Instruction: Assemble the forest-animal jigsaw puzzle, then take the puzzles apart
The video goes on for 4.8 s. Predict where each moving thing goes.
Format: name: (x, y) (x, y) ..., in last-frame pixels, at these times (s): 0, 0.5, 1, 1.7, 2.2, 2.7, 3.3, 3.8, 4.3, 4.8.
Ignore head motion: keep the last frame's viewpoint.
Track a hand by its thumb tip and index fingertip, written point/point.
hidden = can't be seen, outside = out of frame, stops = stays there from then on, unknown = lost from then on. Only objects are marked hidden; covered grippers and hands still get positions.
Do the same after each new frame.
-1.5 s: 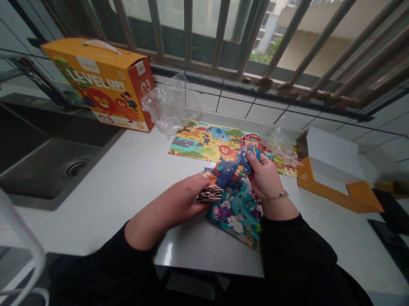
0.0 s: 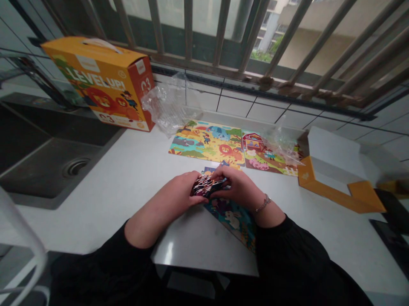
stack of puzzle pieces: (203, 185) (204, 187) (205, 187) (194, 178) (200, 182) (197, 186) (191, 194) stops
left hand: (203, 200)/(200, 187) (201, 200)/(204, 188) (205, 199)/(207, 189) (196, 188)/(192, 180) (200, 194)/(199, 182) (199, 197)/(200, 185) (193, 205)/(199, 194) stops
right hand: (212, 195)/(213, 182) (219, 182)/(219, 180) (235, 167)/(237, 165) (222, 184)/(222, 176) (213, 187)/(214, 185) (227, 170)/(230, 163) (227, 169)/(229, 167) (240, 157)/(244, 159) (240, 159)/(242, 162) (226, 169)/(229, 169)

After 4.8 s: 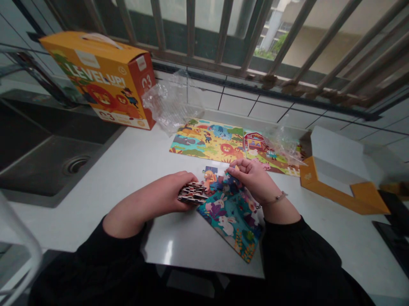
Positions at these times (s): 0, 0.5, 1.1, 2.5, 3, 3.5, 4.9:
stack of puzzle pieces: (192, 193) (190, 192) (182, 181) (194, 190) (196, 186) (199, 186) (189, 178)
left hand: (194, 204)/(198, 194) (191, 203)/(197, 192) (183, 191)/(185, 180) (193, 200)/(200, 188) (194, 199)/(197, 179) (196, 199)/(200, 183) (191, 189)/(188, 179)
right hand: (228, 169)/(230, 168) (215, 188)/(213, 172) (205, 191)/(206, 177) (209, 181)/(213, 178) (209, 179)/(208, 175) (202, 197)/(200, 178) (237, 186)/(247, 188)

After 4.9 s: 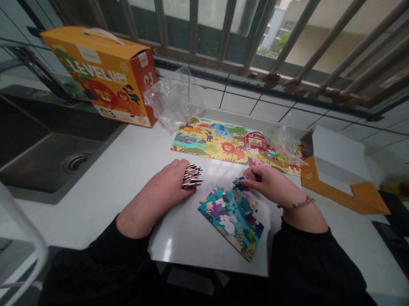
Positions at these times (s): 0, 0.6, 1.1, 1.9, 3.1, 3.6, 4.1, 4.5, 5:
stack of puzzle pieces: (191, 176) (191, 176) (192, 176) (203, 185) (200, 186) (190, 173) stops
teal forest-animal puzzle: (231, 217) (231, 217) (231, 217) (231, 217) (231, 217) (231, 217) (229, 211) (219, 197) (219, 197)
yellow-backed puzzle pieces: hidden hidden hidden hidden hidden hidden hidden (249, 198) (262, 204)
left hand: (193, 187)/(190, 177) (193, 187)/(190, 176) (193, 188)/(190, 177) (202, 196)/(204, 183) (203, 195)/(204, 178) (193, 185)/(189, 173) stops
right hand: (239, 184)/(249, 187) (237, 199)/(233, 187) (241, 192)/(244, 182) (216, 177)/(209, 175) (214, 179)/(208, 178) (251, 204)/(252, 194) (247, 245)/(246, 221) (262, 225)/(255, 214) (282, 215)/(277, 206)

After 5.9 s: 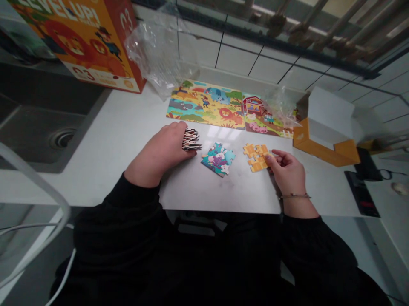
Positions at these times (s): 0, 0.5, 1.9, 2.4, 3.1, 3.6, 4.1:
stack of puzzle pieces: (191, 140) (193, 140) (179, 149) (180, 152) (182, 156) stops
left hand: (194, 153)/(190, 138) (197, 154)/(193, 138) (191, 163)/(177, 148) (191, 167)/(180, 148) (189, 171)/(183, 148) stops
right hand: (266, 156)/(270, 153) (264, 153)/(267, 157) (275, 165)/(281, 168) (254, 182)/(254, 177) (255, 175)/(258, 172) (249, 192)/(248, 182) (243, 184)/(246, 178)

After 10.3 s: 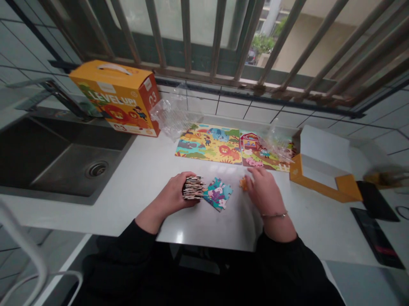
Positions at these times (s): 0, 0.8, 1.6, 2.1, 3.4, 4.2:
yellow-backed puzzle pieces: (245, 183) (241, 186) (234, 175) (203, 173) (204, 174) hidden
right hand: (244, 178)/(242, 171) (243, 189)/(245, 181) (231, 177)/(235, 179) (205, 178)/(203, 179) (207, 173)/(202, 172) (216, 198)/(221, 183)

